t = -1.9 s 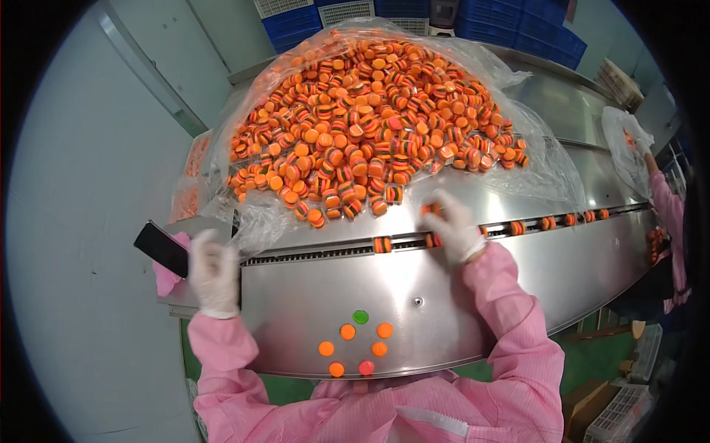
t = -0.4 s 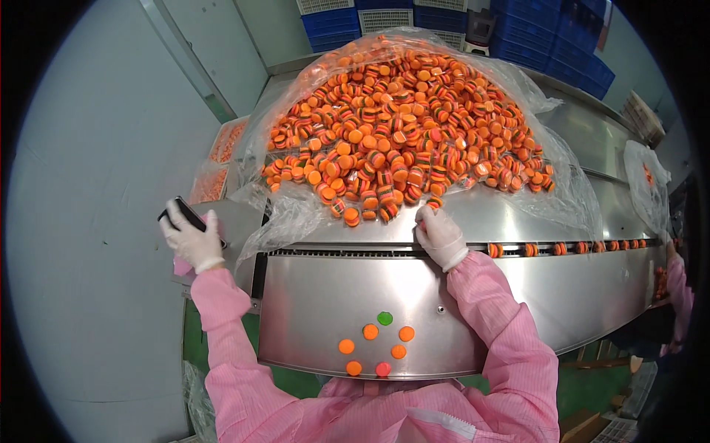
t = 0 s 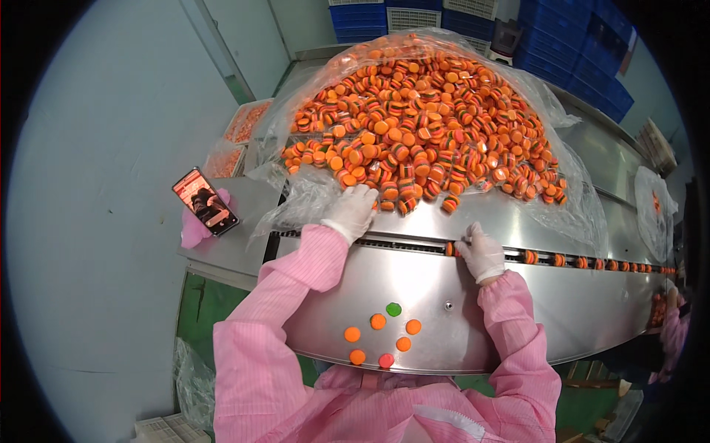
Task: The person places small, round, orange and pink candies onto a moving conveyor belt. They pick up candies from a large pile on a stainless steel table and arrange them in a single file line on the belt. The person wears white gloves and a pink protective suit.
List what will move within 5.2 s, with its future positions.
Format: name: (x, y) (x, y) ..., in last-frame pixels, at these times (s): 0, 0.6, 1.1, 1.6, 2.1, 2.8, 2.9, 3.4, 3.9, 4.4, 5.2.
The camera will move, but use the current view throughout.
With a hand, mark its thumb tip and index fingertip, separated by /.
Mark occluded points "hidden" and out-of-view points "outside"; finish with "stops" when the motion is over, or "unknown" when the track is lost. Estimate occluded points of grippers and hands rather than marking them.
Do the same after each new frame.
orange striped burger candy: (450, 204) (441, 225) (490, 239) (578, 266) (578, 266) (578, 266) (578, 266) (578, 266) (578, 266) hidden hidden
orange striped burger candy: (374, 205) (380, 240) (541, 258) (541, 258) (541, 258) (541, 258) (541, 258) (541, 258) (541, 258) (541, 258) hidden
orange striped burger candy: hidden hidden hidden (369, 208) (376, 214) (410, 240) stops
orange striped burger candy: (407, 205) (407, 205) (407, 205) (406, 208) (441, 226) (459, 250) (617, 265) stops
orange striped burger candy: hidden hidden hidden hidden hidden hidden hidden hidden hidden (380, 234) (426, 247)
orange striped burger candy: hidden hidden hidden hidden hidden hidden hidden (403, 187) (435, 211) (446, 229) (470, 251)
orange striped burger candy: hidden hidden hidden hidden hidden hidden hidden (390, 215) (396, 222) (396, 222) (412, 225)
orange striped burger candy: hidden hidden hidden hidden hidden hidden hidden hidden (392, 196) (380, 208) (380, 208)
left hand: (372, 209)/(375, 192) (378, 234)/(373, 227) (372, 207)/(374, 196) (369, 214)/(369, 202) (370, 224)/(374, 214) (392, 222)/(396, 209) (394, 206)/(396, 186) (383, 205)/(385, 194) (387, 210)/(395, 202) (376, 229)/(383, 221) (408, 229)/(404, 217)
right hand: (460, 244)/(468, 234) (446, 226)/(445, 221) (431, 221)/(429, 207) (407, 217)/(411, 205) (441, 225)/(440, 212) (462, 251)/(472, 237) (457, 231)/(461, 211) (401, 204)/(396, 195) (430, 215)/(431, 204) (440, 236)/(449, 221) (469, 271)/(478, 251)

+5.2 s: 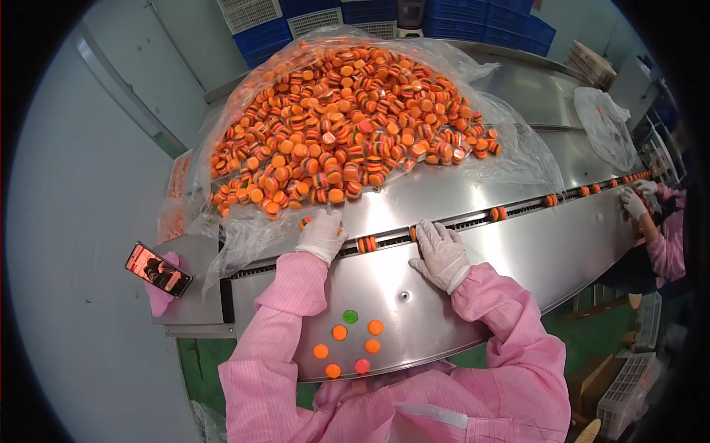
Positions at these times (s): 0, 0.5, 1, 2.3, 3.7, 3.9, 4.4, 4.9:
orange striped burger candy: (415, 233) (458, 221) (458, 221) (458, 221) hidden hidden hidden hidden
orange striped burger candy: (339, 230) (335, 235) (503, 214) (503, 214) (503, 214) (503, 214) (503, 214) hidden
orange striped burger candy: (305, 223) (305, 223) (307, 222) (466, 222) stops
orange striped burger candy: hidden hidden hidden (369, 204) (561, 196) stops
orange striped burger candy: hidden hidden hidden hidden (325, 218) (320, 222) (309, 238) (314, 250)
green and orange candy piece: hidden hidden hidden hidden (337, 204) (337, 204) (333, 216) (329, 231)
orange striped burger candy: hidden hidden hidden hidden hidden (352, 235) (442, 219) (542, 201)
left hand: (343, 233)/(336, 223) (325, 241)/(329, 227) (317, 241)/(314, 233) (337, 208)/(337, 199) (321, 225)/(328, 218) (314, 229)/(319, 220) (308, 251)/(312, 229) (318, 257)/(311, 242)
right hand: (416, 254)/(418, 231) (375, 182)/(372, 179) (379, 187)/(377, 179) (364, 216)/(373, 197) (368, 213)/(364, 204) (343, 239)/(350, 234) (334, 202)/(335, 201) (330, 235)/(333, 223)

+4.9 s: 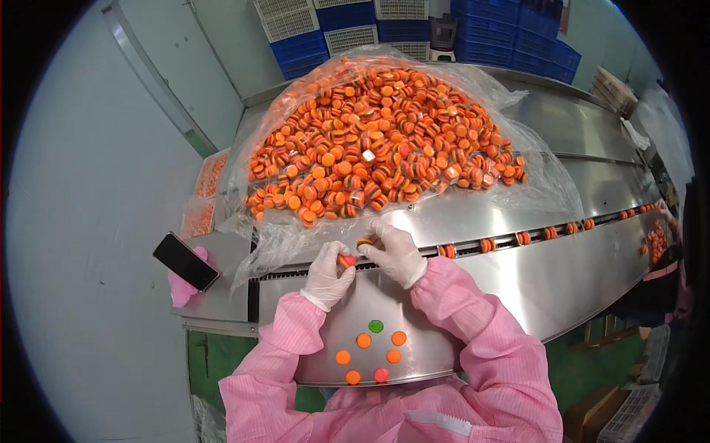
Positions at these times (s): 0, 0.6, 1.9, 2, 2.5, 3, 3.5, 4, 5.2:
orange striped burger candy: (346, 261) (359, 266) (389, 262) (389, 262) (389, 262) (389, 262) (389, 262) (389, 262) hidden
green and orange candy piece: (365, 244) (367, 263) hidden hidden hidden hidden hidden hidden hidden
orange striped burger candy: hidden hidden hidden (344, 262) (567, 228) stops
orange striped burger candy: hidden hidden hidden hidden (376, 205) (381, 263) (463, 250) (545, 233) (545, 233)
orange striped burger candy: hidden hidden hidden hidden hidden (380, 202) (375, 205) (365, 267) (480, 245)
orange striped burger candy: hidden hidden hidden hidden hidden hidden hidden (275, 207) (558, 221)
left hand: (350, 268)/(346, 253) (358, 275)/(363, 251) (322, 246)/(325, 241) (336, 275)/(343, 265) (258, 254)/(244, 229) (190, 245)/(147, 239) (191, 250)/(152, 239) (291, 222)/(295, 207) (349, 220)/(355, 208)
right hand: (365, 248)/(369, 237) (370, 265)/(369, 256) (393, 238)/(391, 229) (386, 215)/(380, 208) (382, 220)/(381, 216) (386, 265)/(383, 262) (385, 212)/(374, 198) (371, 268)/(368, 261) (405, 236)/(396, 231)

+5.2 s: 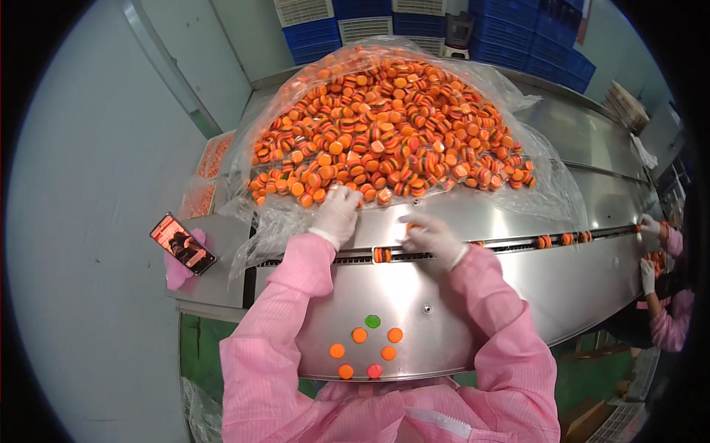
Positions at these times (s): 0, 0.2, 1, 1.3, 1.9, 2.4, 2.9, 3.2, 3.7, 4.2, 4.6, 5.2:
orange striped burger candy: (412, 228) (374, 253) (543, 231) (543, 231) (543, 231) (543, 231) (543, 231) hidden hidden hidden hidden hidden
orange striped burger candy: hidden (364, 193) (399, 245) (453, 246) (516, 232) (516, 232) (516, 232) (516, 232) hidden hidden hidden hidden
orange striped burger candy: hidden hidden (383, 247) (404, 245) (457, 237) (500, 231) (500, 231) (500, 231) (500, 231) hidden hidden hidden
orange striped burger candy: hidden hidden (404, 213) (423, 201) (402, 255) (423, 253) (443, 250) (443, 250) (443, 250) (443, 250) hidden hidden
orange striped burger candy: hidden hidden hidden hidden hidden hidden (346, 193) (361, 258) (366, 256) stops
orange striped burger candy: hidden hidden hidden hidden hidden hidden (463, 198) (463, 198) (448, 198) (467, 250) stops
orange striped burger candy: hidden hidden hidden hidden hidden hidden hidden hidden (373, 181) (344, 256) (350, 257) (350, 257)
left hand: (352, 210)/(358, 199) (352, 206)/(361, 193) (369, 251)/(374, 230) (422, 262)/(430, 250) (363, 261)/(370, 248) (349, 213)/(339, 198) (352, 205)/(344, 197) (357, 267)/(362, 257) (375, 196)/(374, 185) (340, 254)/(338, 246) (343, 229)/(341, 223) (358, 199)/(358, 193)
right hand: (408, 231)/(399, 225) (363, 254)/(364, 247) (406, 216)/(408, 204) (426, 208)/(430, 197) (413, 257)/(412, 252) (351, 199)/(346, 188) (393, 281)/(402, 246) (399, 282)/(418, 246) (443, 206)/(444, 199) (486, 248)/(480, 236) (482, 240)/(496, 228) (527, 237)/(524, 225)

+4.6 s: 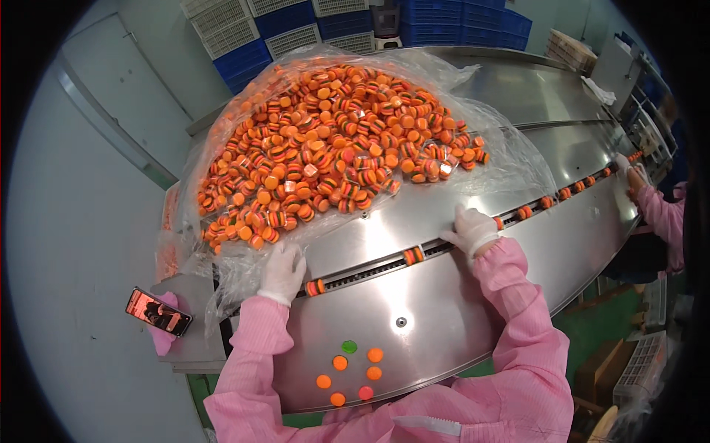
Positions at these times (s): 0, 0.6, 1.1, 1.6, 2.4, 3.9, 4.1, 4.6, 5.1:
orange striped burger candy: hidden (316, 219) (351, 279) (519, 219) (519, 219) (519, 219) (519, 219) (519, 219) hidden
orange striped burger candy: hidden hidden (467, 170) (519, 221) (566, 203) (566, 203) hidden hidden hidden
orange striped burger candy: hidden hidden hidden (335, 180) (379, 266) stops
orange striped burger candy: hidden hidden hidden hidden (394, 194) (405, 266) stops
orange striped burger candy: hidden hidden hidden hidden hidden (423, 221) (450, 242) (478, 231) (505, 219)
orange striped burger candy: hidden hidden hidden hidden hidden hidden hidden (440, 178) (452, 192)
left hand: (301, 261)/(298, 255) (310, 225)/(309, 219) (324, 266)/(321, 260) (339, 198)/(346, 186) (362, 204)/(366, 193) (345, 209)/(350, 202) (349, 212)/(354, 205) (344, 216)/(354, 207) (337, 231)/(335, 222)
right hand: (448, 233)/(460, 217) (495, 217)/(488, 206) (451, 180)/(450, 172) (503, 215)/(499, 208) (480, 226)/(485, 225) (421, 225)/(419, 218) (455, 246)/(452, 240) (426, 180)/(419, 167) (415, 224)/(415, 221)

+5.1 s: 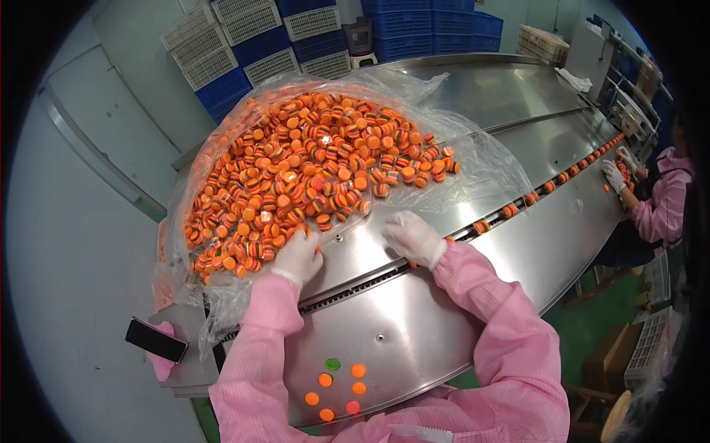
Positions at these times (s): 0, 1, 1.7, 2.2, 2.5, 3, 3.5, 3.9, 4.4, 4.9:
orange striped burger candy: (408, 210) (434, 252) (434, 252) (434, 252) (434, 252) (434, 252) hidden hidden hidden hidden
orange striped burger candy: (314, 250) (314, 303) (329, 346) (291, 308) (299, 308) stops
orange striped burger candy: (302, 230) (312, 277) (321, 300) (321, 300) (321, 300) (321, 300) (321, 300) (321, 300) hidden hidden
orange striped burger candy: hidden hidden (362, 282) (396, 268) (396, 268) (396, 268) (396, 268) (396, 268) hidden hidden
orange striped burger candy: hidden hidden hidden hidden hidden (289, 240) (307, 306) (323, 299) stops
orange striped burger candy: hidden hidden hidden hidden hidden hidden (347, 272) (366, 282) hidden hidden
orange striped burger candy: hidden hidden hidden hidden hidden hidden hidden (271, 249) (298, 306) (317, 301)
orange striped burger candy: hidden hidden hidden hidden hidden hidden hidden hidden (336, 190) (354, 221)
left hand: (316, 254)/(313, 246) (311, 275)/(310, 268) (329, 339)/(327, 318) (298, 311)/(290, 304) (288, 260)/(285, 252) (289, 256)/(294, 246) (294, 301)/(290, 295) (280, 267)/(280, 257) (300, 317)/(300, 310) (291, 252)/(290, 242)
right hand: (390, 241)/(390, 238) (345, 259)/(343, 249) (380, 272)/(381, 265) (306, 242)/(301, 236) (316, 246)/(314, 242) (346, 245)/(355, 235) (353, 274)/(351, 268) (361, 229)/(352, 215) (341, 204)/(334, 194) (358, 218)/(351, 208)

